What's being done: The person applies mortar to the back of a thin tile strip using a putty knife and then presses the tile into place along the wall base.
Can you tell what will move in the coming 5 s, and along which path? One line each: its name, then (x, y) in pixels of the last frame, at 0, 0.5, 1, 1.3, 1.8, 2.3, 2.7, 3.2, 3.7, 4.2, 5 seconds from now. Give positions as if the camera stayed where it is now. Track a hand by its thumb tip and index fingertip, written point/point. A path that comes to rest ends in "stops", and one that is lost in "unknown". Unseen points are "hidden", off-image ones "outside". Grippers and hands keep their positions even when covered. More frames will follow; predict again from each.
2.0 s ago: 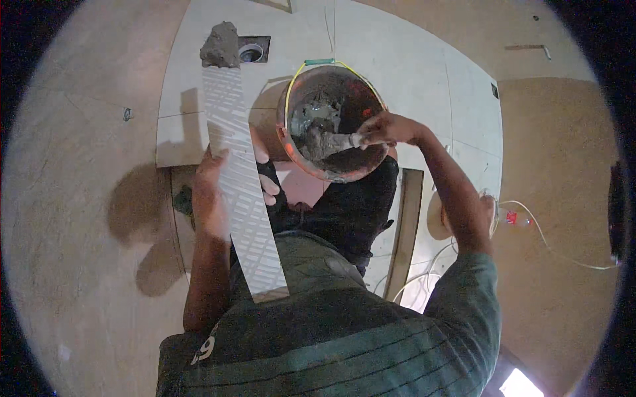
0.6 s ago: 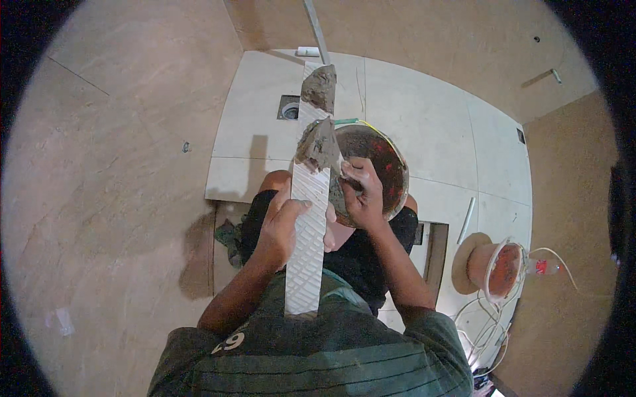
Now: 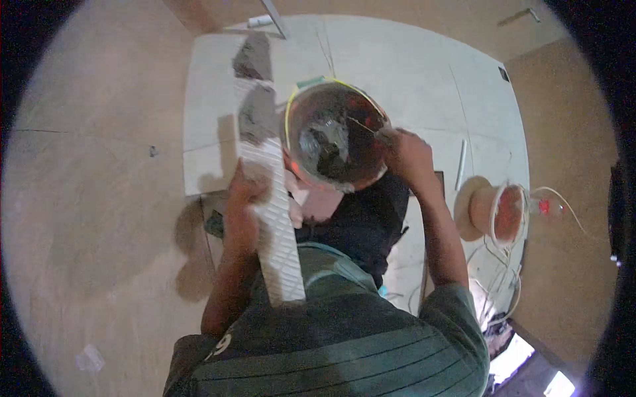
thin white tile strip: (263, 169) (247, 177) (250, 177) (239, 184) (240, 184) (240, 178) (245, 179) (253, 180) (288, 180) (283, 182) (270, 168)
putty knife: (378, 133) (349, 157) (347, 160) (352, 158) (340, 165) (354, 159) (353, 145) (366, 144) (323, 171) (322, 179) (352, 150)
left hand: (256, 183)/(256, 162) (242, 181)/(245, 160) (239, 186)/(250, 158) (236, 194)/(249, 168) (237, 194)/(251, 176) (234, 189)/(249, 169) (239, 193)/(245, 174) (243, 182)/(269, 178) (305, 227)/(302, 195) (307, 234)/(300, 205) (296, 227)/(286, 194)
right hand: (385, 145)/(387, 136) (364, 149)/(366, 147) (359, 155)/(360, 150) (363, 157)/(363, 152) (351, 158)/(354, 154) (361, 148)/(363, 144) (365, 157)/(367, 155) (387, 143)/(378, 143) (338, 180)/(331, 164) (344, 188)/(330, 179) (364, 143)/(365, 141)

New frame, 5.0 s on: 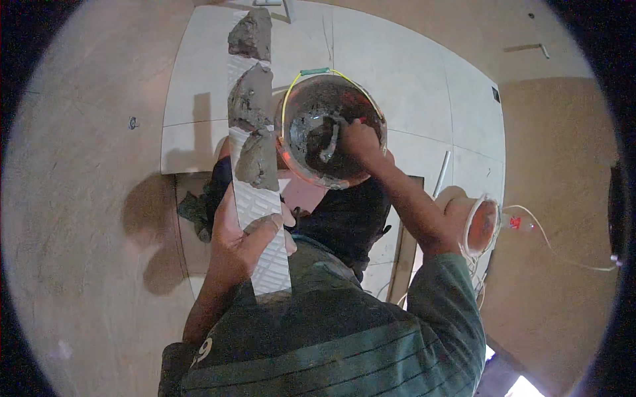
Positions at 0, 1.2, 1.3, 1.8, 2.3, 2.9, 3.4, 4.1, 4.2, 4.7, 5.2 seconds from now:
thin white tile strip: (253, 154) (245, 169) (253, 166) (247, 162) (256, 164) (254, 167) (262, 175) (263, 128) (266, 127) (293, 132) (304, 119)
putty knife: (333, 142) (330, 161) (337, 155) (325, 147) (323, 153) (308, 169) (299, 171) (369, 221) (377, 223) (431, 218) (462, 170)
left hand: (276, 219)/(267, 182) (265, 225)/(259, 188) (272, 226)/(267, 187) (271, 226)/(265, 195) (277, 223)/(271, 190) (278, 230)/(270, 193) (285, 236)/(280, 208) (304, 172)/(293, 150) (304, 167)/(293, 140) (159, 88)/(224, 54) (169, 91)/(212, 56)
right hand: (345, 137)/(347, 134) (346, 158)/(345, 158) (350, 154)/(344, 153) (334, 153)/(335, 154) (328, 154)/(325, 155) (316, 184)/(310, 162) (316, 181)/(301, 167) (331, 241)/(335, 219) (332, 245)/(334, 219) (404, 235)/(393, 216) (453, 183)/(433, 165)

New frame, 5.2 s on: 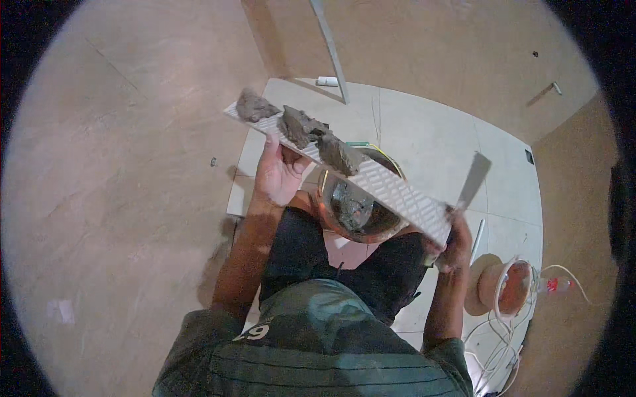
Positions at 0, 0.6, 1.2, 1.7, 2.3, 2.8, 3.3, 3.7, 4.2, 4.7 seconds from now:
thin white tile strip: (341, 164) (326, 93) (303, 81) (269, 104) (269, 114) (270, 129) (268, 139) (271, 147) (280, 125) (298, 83)
putty knife: (461, 206) (383, 134) (391, 186) (367, 209) (361, 215) (367, 222) (356, 214) (366, 208) (395, 197) (411, 91)
left hand: (267, 132)/(292, 120) (238, 116)/(261, 91) (214, 117)/(230, 95) (189, 140)/(199, 118) (191, 160)/(205, 134) (193, 169)/(204, 146) (190, 174)/(202, 156) (192, 179)/(205, 161) (200, 166)/(214, 146) (194, 138)/(217, 103)
right hand: (453, 216)/(440, 207) (358, 165)/(386, 142) (396, 209)/(400, 189) (386, 206)/(389, 209) (369, 212)/(366, 207) (373, 219)/(372, 219) (362, 221)/(366, 220) (369, 216)/(375, 214) (408, 198)/(393, 200) (399, 124)/(415, 97)

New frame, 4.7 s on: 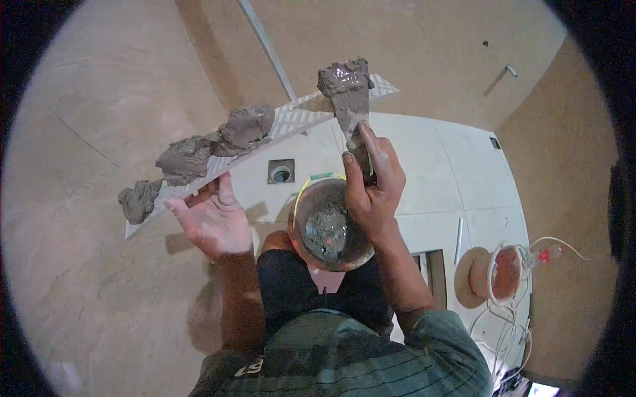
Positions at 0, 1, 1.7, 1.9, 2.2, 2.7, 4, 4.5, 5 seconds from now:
thin white tile strip: (248, 135) (248, 168) (234, 180) (230, 182) (224, 174) (221, 190) (236, 213) (252, 221) (257, 223)
putty knife: (354, 124) (345, 185) (319, 199) (315, 201) (336, 218) (340, 243) (336, 176) (322, 209) (331, 208)
left hand: (163, 205)/(178, 166) (165, 207)/(180, 173) (155, 224)/(162, 175) (158, 220)/(158, 171) (148, 205)/(143, 176) (136, 232)/(140, 193) (137, 222)/(150, 185) (150, 204)/(169, 177) (156, 204)/(176, 177)
right hand: (347, 159)/(357, 130) (344, 218)/(350, 184) (322, 222)/(321, 197) (320, 230)/(319, 204) (339, 243)/(341, 217) (348, 242)/(350, 239) (329, 199)/(321, 181) (313, 219)/(302, 212) (340, 220)/(329, 203)

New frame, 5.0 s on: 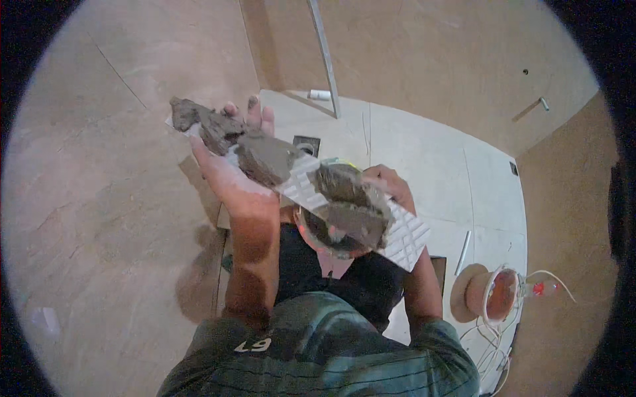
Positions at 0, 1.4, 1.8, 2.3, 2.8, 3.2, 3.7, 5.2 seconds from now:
thin white tile strip: (290, 177) (259, 164) (263, 167) (278, 136) (291, 124) (288, 125) (295, 121) (301, 139)
putty knife: (362, 183) hidden (346, 233) (453, 193) (380, 137) (372, 158) (369, 207) (351, 215)
left hand: (188, 133)/(214, 113) (168, 138)/(181, 118) (164, 151)/(179, 125) (172, 142)/(191, 104) (176, 136)/(198, 94) (181, 140)/(200, 98) (186, 134)/(205, 92) (200, 124)/(235, 96)
right hand: (368, 196)/(361, 176) (338, 238)/(339, 234) (363, 227)/(363, 233) (440, 211)/(430, 191) (367, 176)/(385, 133) (351, 197)/(375, 155) (366, 237)/(377, 202) (351, 221)/(350, 218)

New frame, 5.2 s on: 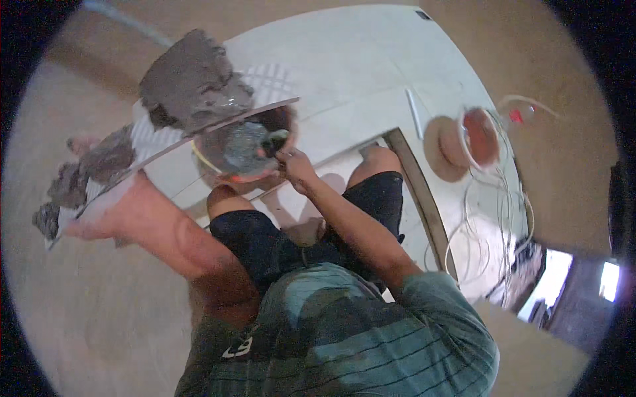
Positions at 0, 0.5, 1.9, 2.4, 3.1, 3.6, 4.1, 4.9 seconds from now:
thin white tile strip: (151, 134) (368, 113) (441, 317) (411, 320) (408, 320) (410, 320) (409, 325) (409, 330)
left hand: (64, 208)/(74, 157) (200, 60)/(248, 19) (468, 296)/(468, 303) (426, 312)/(422, 314) (425, 312)/(420, 308) (429, 311)/(426, 303) (428, 321)/(424, 314) (423, 322)/(432, 315)
right hand: (282, 158)/(282, 155) (471, 203)/(452, 188) (391, 347)/(391, 343) (366, 333)/(364, 333) (369, 332)/(367, 330) (371, 331)/(371, 328) (371, 340)/(371, 338) (383, 342)/(380, 340)

